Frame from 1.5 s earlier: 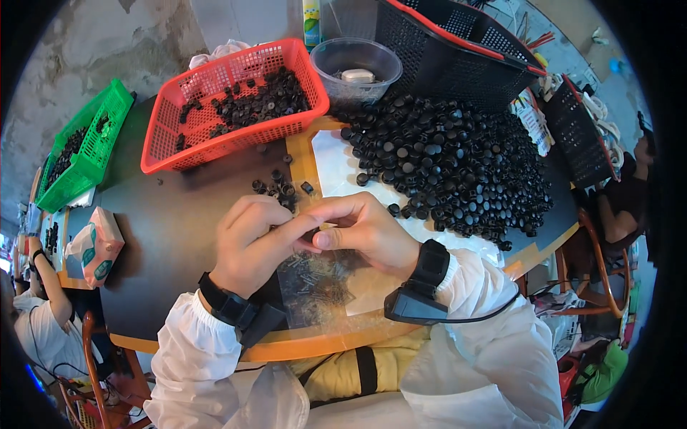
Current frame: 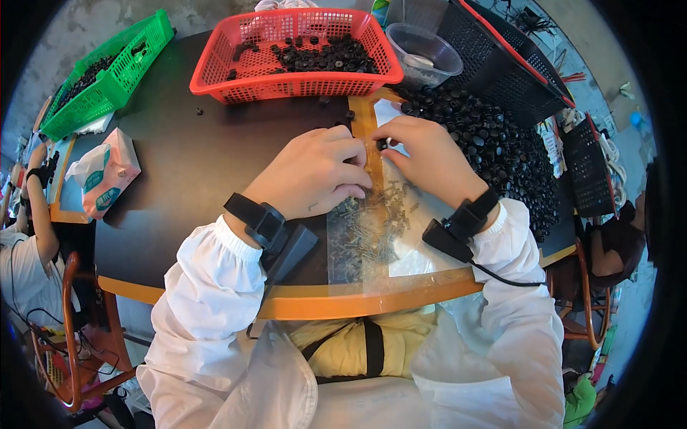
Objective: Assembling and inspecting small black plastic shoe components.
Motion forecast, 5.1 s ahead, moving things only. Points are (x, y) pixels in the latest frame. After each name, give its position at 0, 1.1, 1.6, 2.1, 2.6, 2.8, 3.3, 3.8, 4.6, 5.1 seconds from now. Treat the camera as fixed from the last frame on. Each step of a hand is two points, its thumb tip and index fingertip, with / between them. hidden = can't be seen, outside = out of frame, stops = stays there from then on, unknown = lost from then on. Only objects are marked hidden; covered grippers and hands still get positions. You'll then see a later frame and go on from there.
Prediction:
small black plastic insert: (382, 144) hidden (383, 156) (383, 161) (389, 161) (389, 160) (388, 162) (402, 149) (390, 158) (383, 167)
round black plastic cap: hidden hidden hidden hidden hidden hidden hidden hidden (359, 163) (374, 167)
left hand: (354, 194)/(360, 186) (355, 164)/(370, 152) (366, 174)/(370, 148) (364, 174)/(363, 145) (368, 162)/(371, 148) (367, 165)/(374, 152) (364, 167)/(370, 154) (370, 167)/(379, 138) (348, 173)/(357, 152) (363, 179)/(371, 154)
right hand: (388, 157)/(378, 138) (395, 156)/(389, 143) (394, 154)/(373, 143) (385, 171)/(380, 152) (396, 164)/(384, 154) (395, 164)/(385, 154) (393, 167)/(383, 155) (410, 150)/(396, 142) (396, 163)/(390, 145) (382, 179)/(382, 159)

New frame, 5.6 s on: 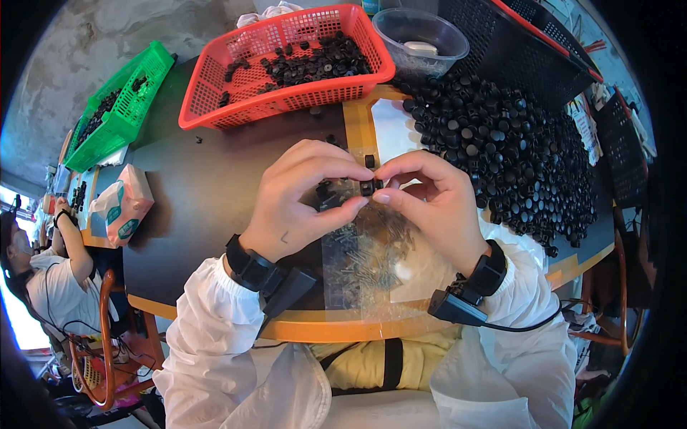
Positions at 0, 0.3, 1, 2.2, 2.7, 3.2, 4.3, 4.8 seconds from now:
left hand: (355, 200)/(360, 172) (359, 205)/(359, 172) (363, 201)/(359, 168) (362, 217)/(374, 184) (289, 142)/(294, 141) (319, 180)/(324, 167) (317, 197)/(322, 180) (323, 196)/(332, 175)
right hand: (379, 198)/(379, 177) (379, 201)/(382, 174) (385, 199)/(379, 171) (382, 209)/(368, 182) (523, 93)/(534, 94) (391, 202)/(386, 188) (368, 204)/(366, 194) (367, 200)/(364, 185)

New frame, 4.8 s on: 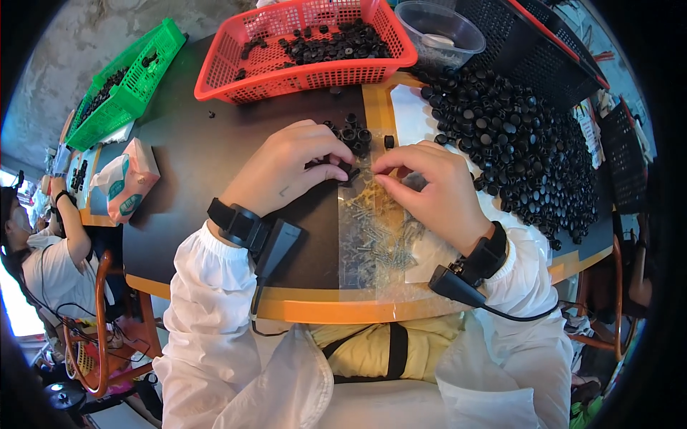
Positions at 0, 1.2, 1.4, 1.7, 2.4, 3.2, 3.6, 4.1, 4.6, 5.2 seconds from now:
small black plastic insert: (346, 168) (375, 170) (391, 159) (411, 131) (390, 158) (390, 158) (391, 159) (395, 162) stops
round black plastic cap: hidden hidden hidden (362, 138) (373, 154) (377, 159) (379, 160) (382, 160) stops
left hand: (339, 176)/(349, 156) (367, 182)/(368, 121) (366, 181)/(367, 122) (356, 156)/(355, 117) (362, 169)/(369, 140) (368, 176)/(368, 135) (367, 176)/(365, 144) (375, 181)/(367, 146) stops
right hand: (384, 182)/(382, 167) (389, 184)/(385, 154) (393, 175)/(392, 149) (411, 151)/(412, 121) (389, 171)/(392, 152) (391, 172)/(392, 151) (393, 173)/(394, 153) (398, 175)/(396, 153) (397, 178)/(395, 152) (404, 175)/(400, 151)

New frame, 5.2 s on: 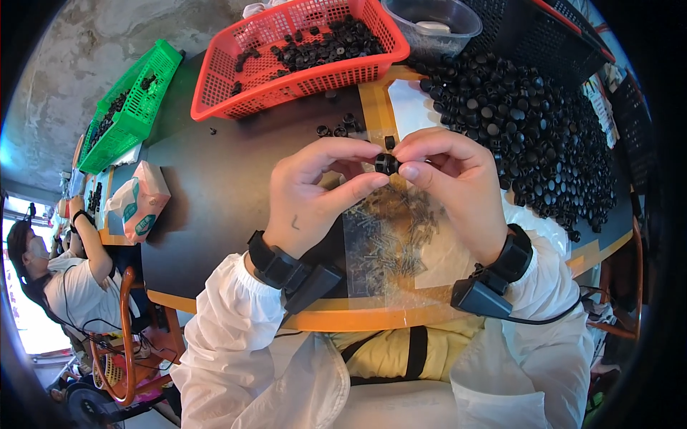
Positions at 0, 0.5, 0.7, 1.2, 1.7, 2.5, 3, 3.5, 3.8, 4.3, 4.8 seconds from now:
round black plastic cap: (384, 163) (387, 170) (397, 180) hidden hidden hidden hidden hidden hidden hidden hidden
small black plastic insert: hidden hidden hidden hidden hidden hidden (410, 143) (402, 156) (400, 160) (396, 165) (397, 173)
left hand: (377, 181)/(368, 145) (378, 182)/(380, 149) (378, 192)/(395, 163) (312, 141)/(307, 100) (282, 107)/(286, 96) (346, 157)/(344, 148) (364, 189)/(367, 178) (383, 193)/(383, 183) (369, 182)/(370, 169) (372, 178)/(374, 164) (374, 182)/(377, 166)
right hand: (404, 178)/(398, 152) (390, 187)/(377, 170) (390, 198)/(382, 184) (481, 113)/(486, 100) (546, 68)/(553, 68) (375, 125)/(370, 111) (412, 155)/(412, 134) (408, 168)/(407, 148) (404, 173)/(402, 153) (401, 177)/(396, 156) (401, 185)/(394, 163)

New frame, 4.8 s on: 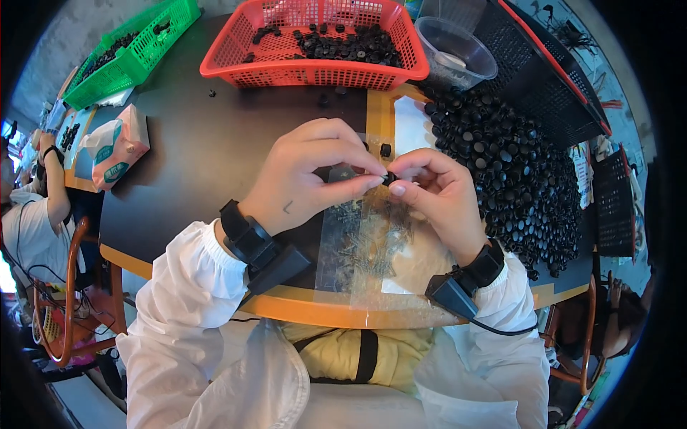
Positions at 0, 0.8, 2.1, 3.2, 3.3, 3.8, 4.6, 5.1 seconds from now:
small black plastic insert: (390, 178) (405, 151) (390, 180) hidden hidden hidden hidden hidden
round black plastic cap: hidden (367, 142) (378, 179) (389, 207) (385, 206) (379, 205) (375, 219) hidden
tiny metal spring: (383, 178) (396, 151) hidden hidden hidden hidden hidden hidden
left hand: (365, 181)/(374, 167) (362, 158)/(367, 136) (371, 194)/(377, 164) (358, 198)/(387, 193) (360, 198)/(388, 195) (365, 203)/(389, 181) (367, 223)/(388, 219) (365, 159)/(364, 127)
right hand: (390, 190)/(387, 169) (414, 152)/(406, 137) (387, 192)/(395, 171) (383, 228)/(378, 194) (382, 223)/(376, 191) (373, 228)/(372, 194) (369, 233)/(376, 212) (529, 117)/(533, 97)

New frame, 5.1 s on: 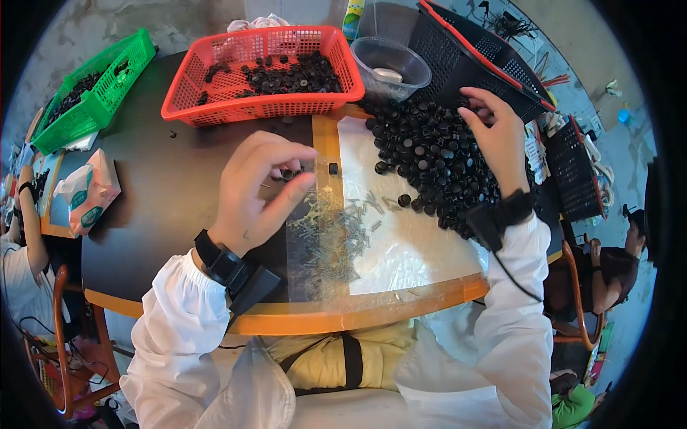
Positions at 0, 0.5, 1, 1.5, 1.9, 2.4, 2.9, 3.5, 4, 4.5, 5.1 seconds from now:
round black plastic cap: hidden hidden (300, 160) (324, 158) stops
small black plastic insert: hidden hidden hidden hidden hidden (354, 165) (342, 186) (343, 188) (340, 190) stops
left hand: (311, 181)/(307, 152) (252, 140)/(259, 126) (269, 161)/(275, 149) (266, 155)/(272, 143) (269, 154)/(273, 140) (297, 184)/(300, 175) (318, 207)/(317, 198) (323, 190)/(332, 175) (316, 193)/(327, 181) (318, 196)/(327, 183) (314, 201)/(332, 188)
right hand: (462, 113)/(465, 94) (447, 111)/(447, 95) (313, 165)/(303, 149) (332, 143)/(325, 131) (298, 156)/(293, 143) (353, 178)/(347, 162) (344, 197)/(342, 179) (346, 197)/(343, 180) stops

